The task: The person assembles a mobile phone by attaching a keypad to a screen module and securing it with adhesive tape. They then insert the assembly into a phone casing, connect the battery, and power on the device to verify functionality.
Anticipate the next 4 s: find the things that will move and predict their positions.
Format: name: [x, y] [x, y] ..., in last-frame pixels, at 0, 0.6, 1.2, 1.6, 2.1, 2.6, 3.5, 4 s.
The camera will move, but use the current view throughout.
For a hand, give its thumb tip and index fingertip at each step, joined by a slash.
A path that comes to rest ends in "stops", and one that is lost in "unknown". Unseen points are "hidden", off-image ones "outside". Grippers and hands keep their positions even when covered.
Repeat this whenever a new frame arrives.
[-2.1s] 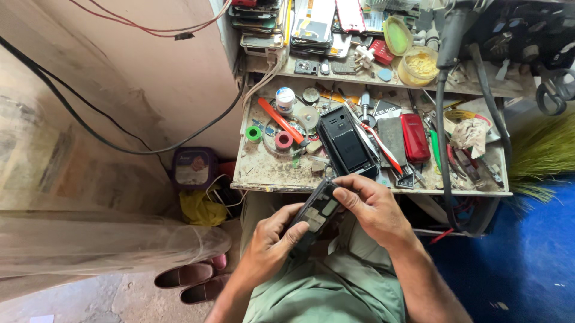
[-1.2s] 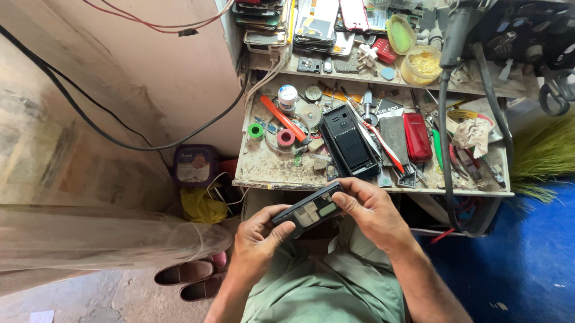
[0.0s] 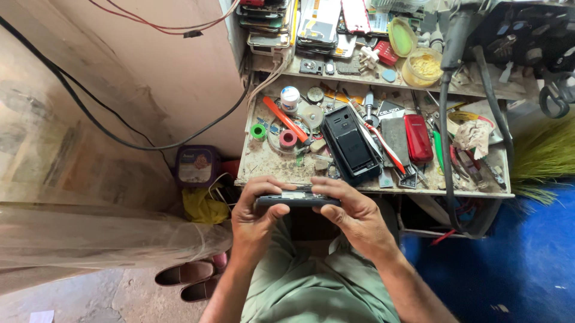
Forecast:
black keypad mobile phone: [297, 199] [281, 174] [278, 162] [277, 164] [283, 164] [283, 163] [282, 160] [297, 150]
flat black phone battery: [355, 150] [355, 150] [360, 148] [377, 120] [311, 159] [285, 172] [285, 165] hidden
left hand: [287, 210]/[279, 192] [266, 165]/[285, 151] [259, 147]/[286, 134] [258, 149]/[286, 135] [262, 147]/[290, 140] [260, 147]/[282, 143] [264, 152]/[286, 133] [289, 154]/[282, 132]
right hand: [326, 211]/[316, 193] [339, 175]/[336, 154] [362, 162]/[348, 130] [388, 108]/[376, 104] [319, 155]/[317, 136] [287, 167]/[284, 148] [284, 198]/[296, 166] [310, 168]/[300, 157]

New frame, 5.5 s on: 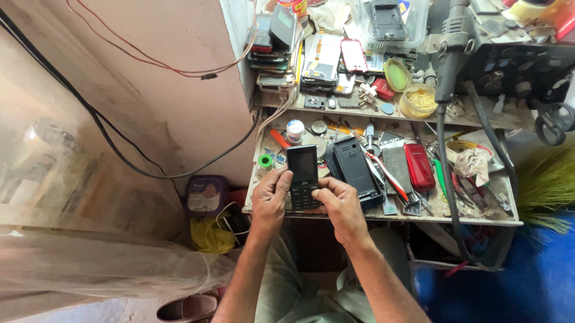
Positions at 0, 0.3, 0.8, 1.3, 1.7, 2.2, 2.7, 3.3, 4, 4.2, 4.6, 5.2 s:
black keypad mobile phone: [304, 178] [303, 178] [304, 176] [304, 176] [302, 176] [300, 180] [297, 181] [304, 179] [303, 182] [304, 181] [300, 179] [291, 175]
left hand: [289, 175]/[295, 170] [289, 174]/[295, 168] [289, 173]/[294, 169] [267, 179]/[268, 165] [353, 273]/[349, 261] [366, 305]/[367, 299] [330, 262]/[323, 262] [324, 268]/[330, 255] [294, 187]/[291, 168] [295, 185]/[297, 170] [293, 184]/[293, 170] [282, 177]/[284, 166]
right hand: [316, 190]/[308, 188] [315, 190]/[308, 188] [317, 191]/[309, 187] [312, 190]/[305, 184] [310, 189]/[302, 180] [309, 192]/[302, 183] [304, 191]/[296, 182] [312, 190]/[305, 182] [311, 193]/[304, 185] [313, 193]/[305, 184] [309, 196]/[305, 184] [332, 222]/[337, 211]

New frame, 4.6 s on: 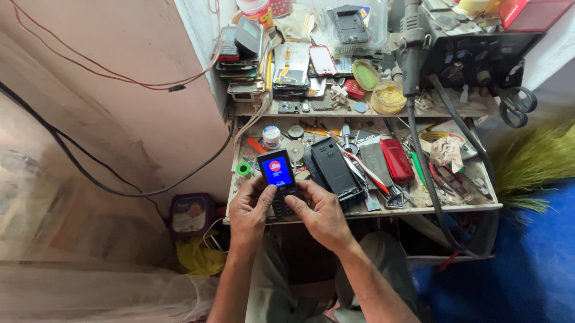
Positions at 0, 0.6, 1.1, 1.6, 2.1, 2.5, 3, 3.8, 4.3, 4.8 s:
black keypad mobile phone: [279, 182] [270, 179] [267, 175] [273, 178] stops
small gray-handled screwdriver: [346, 133] [346, 133] [346, 133] [346, 131] [384, 135] [384, 129] [413, 150] [424, 171] [432, 169] [385, 174]
left hand: [272, 188]/[272, 175] [261, 182]/[263, 172] [256, 175]/[260, 165] [263, 177]/[265, 168] stops
right hand: [289, 199]/[285, 187] [314, 221]/[317, 208] [376, 152]/[377, 148] [343, 135]/[353, 126] [393, 136]/[388, 134] [403, 122]/[392, 124] [413, 168]/[406, 149] [413, 173]/[414, 169] [420, 175]/[419, 169] [374, 172]/[382, 167]

